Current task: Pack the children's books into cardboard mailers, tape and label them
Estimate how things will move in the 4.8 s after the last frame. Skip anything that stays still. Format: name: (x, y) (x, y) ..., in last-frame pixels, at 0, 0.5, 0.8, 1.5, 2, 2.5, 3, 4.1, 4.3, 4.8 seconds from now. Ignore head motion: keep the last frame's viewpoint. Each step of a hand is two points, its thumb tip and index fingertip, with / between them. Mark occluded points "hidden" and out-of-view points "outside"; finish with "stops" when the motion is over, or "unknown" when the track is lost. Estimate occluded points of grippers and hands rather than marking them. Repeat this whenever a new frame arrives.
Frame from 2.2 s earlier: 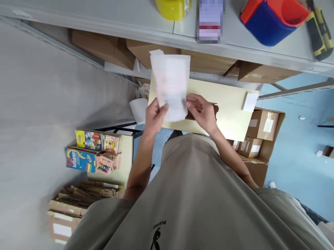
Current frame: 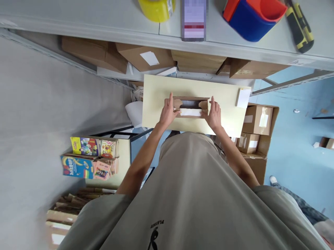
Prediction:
orange and blue tape dispenser: (253, 17) (253, 17) (253, 17) (253, 17) (248, 13) (218, 82) (192, 112) (191, 111) (186, 107) (185, 106)
left hand: (179, 111)/(176, 96) (179, 112)/(182, 105) (178, 108)/(180, 103) (175, 106)/(179, 101) (218, 41)/(230, 19) (208, 99)/(203, 96) (186, 118)/(183, 110) (164, 105)/(164, 108) (171, 104)/(170, 106) (177, 105)/(176, 108)
right hand: (203, 111)/(208, 97) (203, 113)/(201, 107) (204, 111)/(202, 106) (204, 109)/(203, 106) (238, 27)/(252, 10) (212, 88)/(213, 85) (191, 121)/(195, 115) (182, 116)/(204, 118) (173, 111)/(197, 112) (172, 111)/(195, 111)

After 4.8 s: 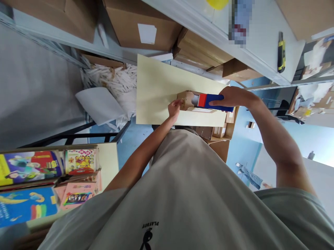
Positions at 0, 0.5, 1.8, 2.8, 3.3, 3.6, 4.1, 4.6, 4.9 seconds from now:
small cardboard box with white labels: (194, 102) (194, 102) (194, 104) (192, 103) (192, 102) (191, 102) (195, 113) (191, 113) (185, 98)
orange and blue tape dispenser: (215, 102) (211, 103) (203, 104) (209, 103) (209, 96) (207, 96) (212, 106) (210, 117) (204, 103)
left hand: (182, 99)/(181, 101) (196, 109)/(187, 93) (186, 102)/(183, 100) (181, 101)/(178, 99) (184, 98)/(178, 97) (182, 97)/(177, 98) (186, 118)/(183, 120) (182, 127)/(182, 124) (178, 110)/(173, 107)
right hand: (204, 106)/(221, 107) (202, 105)/(216, 104) (202, 108)/(208, 103) (210, 106)/(215, 105) (218, 96)/(213, 101) (216, 97)/(209, 101) (221, 112)/(212, 111) (216, 122)/(210, 124) (211, 106)/(203, 108)

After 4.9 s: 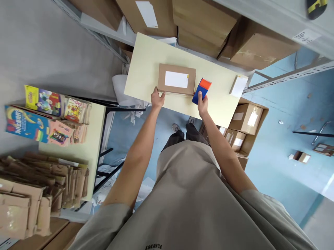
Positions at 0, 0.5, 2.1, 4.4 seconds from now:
orange and blue tape dispenser: (201, 91) (199, 115) (213, 107) (221, 99)
left hand: (166, 92)/(162, 88) (190, 117)/(187, 110) (184, 100)/(179, 102) (182, 83)/(178, 85)
right hand: (201, 90)/(196, 95) (197, 118)/(199, 113) (210, 111)/(218, 103) (217, 102)/(221, 97)

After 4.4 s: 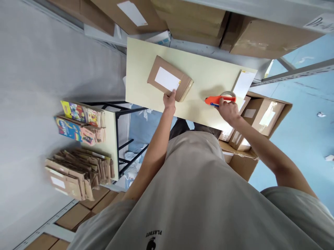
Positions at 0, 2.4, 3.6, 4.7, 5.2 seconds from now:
small cardboard box with white labels: (170, 79) (158, 81) (165, 85) (156, 87) (156, 87)
orange and blue tape dispenser: (219, 101) (184, 103) (205, 93) (195, 41) outside
left hand: (175, 88)/(171, 89) (184, 96)/(179, 84) (185, 102)/(184, 92) (185, 77)/(187, 48) (186, 40)/(200, 14)
right hand: (214, 105)/(220, 98) (175, 108)/(173, 104) (203, 98)/(207, 89) (193, 65)/(204, 57) outside

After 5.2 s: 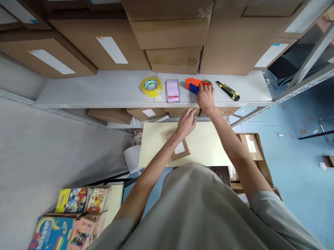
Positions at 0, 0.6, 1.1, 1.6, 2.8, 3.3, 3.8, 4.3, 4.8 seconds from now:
small cardboard box with white labels: (178, 146) (179, 145) (191, 140) (191, 146) (192, 148) (195, 136) (195, 139) (196, 138) (197, 137)
orange and blue tape dispenser: (197, 86) (202, 91) stops
left hand: (193, 118)/(197, 110) (185, 132)/(180, 129) (177, 136)/(176, 141) (179, 145)/(179, 152) (183, 147)/(182, 151) (185, 148)/(182, 141) (180, 144)/(180, 136) (207, 138)/(210, 134) (215, 137)/(218, 130)
right hand: (198, 92)/(198, 85) (194, 151)/(189, 154) (209, 140)/(204, 141) (204, 137)/(203, 145) unknown

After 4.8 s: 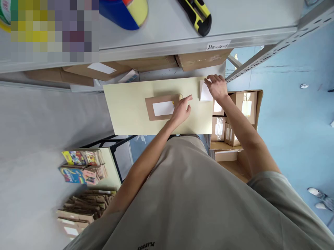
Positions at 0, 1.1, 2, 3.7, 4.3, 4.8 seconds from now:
white adhesive label: (206, 91) (210, 115) (171, 117) (103, 129) (106, 127) (117, 118)
left hand: (188, 106)/(193, 96) (198, 110)/(201, 100) (159, 121)/(160, 120) (108, 131)/(113, 130) unknown
right hand: (205, 81)/(202, 81) (207, 126)/(205, 127) (176, 105)/(184, 102) (103, 129)/(115, 130) (109, 127)/(121, 128) (126, 123)/(132, 126)

